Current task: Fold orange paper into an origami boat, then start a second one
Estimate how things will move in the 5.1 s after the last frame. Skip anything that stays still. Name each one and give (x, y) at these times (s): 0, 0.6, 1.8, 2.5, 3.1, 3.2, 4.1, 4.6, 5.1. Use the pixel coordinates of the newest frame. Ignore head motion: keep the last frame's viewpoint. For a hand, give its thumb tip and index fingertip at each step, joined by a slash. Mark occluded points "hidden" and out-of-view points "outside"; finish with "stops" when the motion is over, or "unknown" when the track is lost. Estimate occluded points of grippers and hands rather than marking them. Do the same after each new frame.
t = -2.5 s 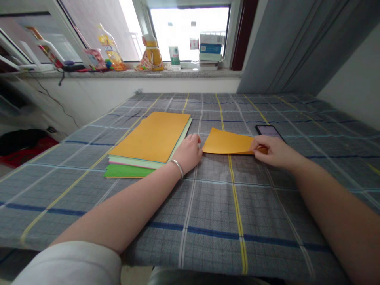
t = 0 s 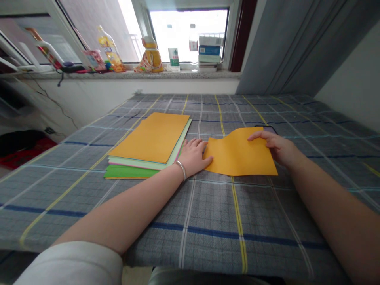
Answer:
orange paper sheet: (239, 153) (238, 159) (223, 155) (224, 156) (228, 152) stops
left hand: (213, 158)/(208, 146) (214, 160)/(206, 146) (211, 149)/(210, 140) (210, 144)/(207, 142) (217, 150)/(213, 134) (217, 150)/(214, 134) (213, 145)/(212, 135) (210, 145)/(211, 138) (207, 144)/(211, 139)
right hand: (264, 146)/(246, 139) (256, 147)/(252, 152) (241, 151)/(240, 149) (233, 145)/(234, 146) (238, 142)/(239, 146) (242, 143)/(241, 147) (239, 144)/(241, 140) (238, 146)/(237, 139) (238, 146)/(238, 142)

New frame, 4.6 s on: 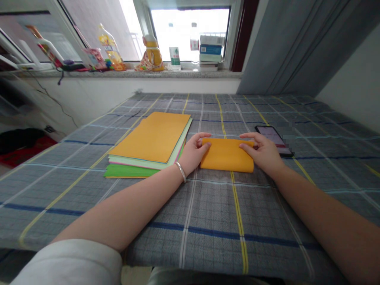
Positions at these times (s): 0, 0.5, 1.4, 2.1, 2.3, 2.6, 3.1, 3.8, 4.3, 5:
orange paper sheet: (227, 154) (228, 155) (234, 168) (246, 155) (245, 155) (244, 165) (235, 168) (229, 158) (227, 155) (227, 154)
left hand: (211, 145)/(211, 138) (207, 144)/(212, 139) (216, 150)/(217, 142) (219, 149)/(215, 154) (220, 150)/(215, 152) (218, 144)/(219, 147) (216, 148)/(216, 147) (207, 145)/(211, 142) (204, 145)/(208, 145) (207, 142)/(208, 145)
right hand: (239, 146)/(238, 139) (239, 146)/(239, 142) (227, 152)/(227, 152) (243, 138)/(244, 138) (243, 139)/(245, 139) (236, 149)/(236, 149) (230, 152)/(228, 151) (238, 151)/(236, 147) (235, 146)/(234, 144) (237, 145)/(235, 145)

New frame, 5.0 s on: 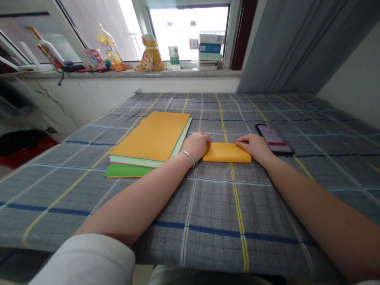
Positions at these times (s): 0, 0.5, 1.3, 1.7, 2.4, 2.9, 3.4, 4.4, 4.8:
orange paper sheet: (227, 153) (226, 153) (227, 154) (227, 154) (223, 153) (223, 153) (226, 155) (222, 154) (224, 144)
left hand: (207, 141)/(208, 144) (211, 145)/(214, 147) (223, 152)/(220, 145) (230, 161)/(220, 143) (227, 163)/(219, 143) (225, 166)/(221, 143) (213, 166)/(216, 144) (219, 168)/(216, 147) (225, 155)/(220, 154)
right hand: (237, 143)/(235, 144) (237, 144)/(235, 144) (237, 143)/(235, 144) (237, 142)/(235, 143) (226, 162)/(227, 161) (226, 167)/(232, 159) (237, 168)/(246, 160) (231, 165)/(226, 165) (230, 153)/(230, 156)

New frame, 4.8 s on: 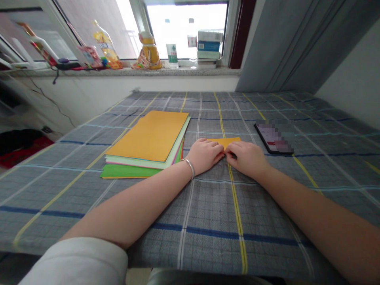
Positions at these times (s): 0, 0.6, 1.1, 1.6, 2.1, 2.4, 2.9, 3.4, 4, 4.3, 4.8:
left hand: (224, 155)/(219, 154) (219, 149)/(215, 151) (213, 145)/(211, 148) (215, 145)/(216, 145) (216, 150)/(217, 150) (211, 147)/(211, 148) (206, 146)/(206, 146) (198, 145)/(199, 144) (211, 150)/(209, 150) (214, 151)/(213, 151) (209, 141)/(208, 144)
right hand: (229, 153)/(229, 155) (238, 150)/(236, 151) (249, 142)/(247, 142) (238, 146)/(236, 147) (231, 152)/(229, 153) (238, 148)/(234, 150) (242, 145)/(241, 148) (248, 140)/(247, 143) (239, 147)/(235, 146) (235, 148)/(231, 149) (244, 145)/(242, 144)

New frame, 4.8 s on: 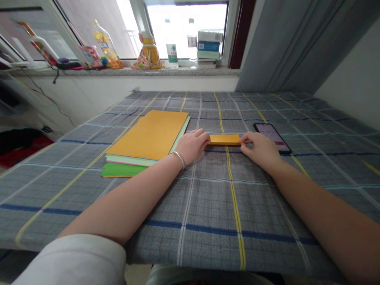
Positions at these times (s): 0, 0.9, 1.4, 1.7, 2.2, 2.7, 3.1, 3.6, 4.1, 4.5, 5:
orange paper sheet: (223, 140) (222, 143) (221, 143) (221, 143) (227, 138) (232, 145) (229, 140) (228, 144) (224, 140) (221, 143) (220, 147)
left hand: (208, 140)/(208, 143) (207, 147)/(203, 133) (206, 147)/(203, 132) (204, 146)/(202, 129) (202, 134)/(204, 122) (215, 149)/(212, 149) (215, 151)/(207, 149) (214, 150)/(209, 150) (209, 137)/(203, 139) (203, 133)/(199, 132) (198, 141)/(198, 122)
right hand: (243, 144)/(241, 144) (236, 149)/(238, 135) (236, 149)/(238, 131) (238, 148)/(241, 132) (245, 137)/(245, 135) (241, 148)/(237, 141) (239, 146)/(238, 133) (229, 151)/(229, 147) (235, 149)/(233, 150) (233, 160)/(226, 160) (241, 163)/(228, 162)

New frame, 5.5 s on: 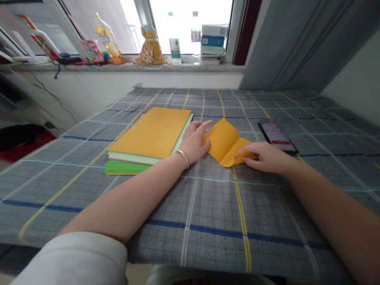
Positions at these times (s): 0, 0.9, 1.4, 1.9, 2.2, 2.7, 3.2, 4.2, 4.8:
left hand: (208, 141)/(211, 124) (220, 161)/(226, 158) (221, 169)/(228, 159) (223, 174)/(231, 158) (221, 170)/(228, 160) (221, 173)/(232, 158) (220, 174)/(229, 161) (220, 175)/(228, 158) (213, 166)/(215, 168)
right hand: (243, 159)/(237, 160) (236, 150)/(238, 152) (239, 148)/(243, 152) (238, 147)/(243, 151) (238, 148)/(243, 152) (238, 147)/(243, 151) (238, 148)/(243, 151) (231, 157)/(230, 159) (232, 158)/(232, 160)

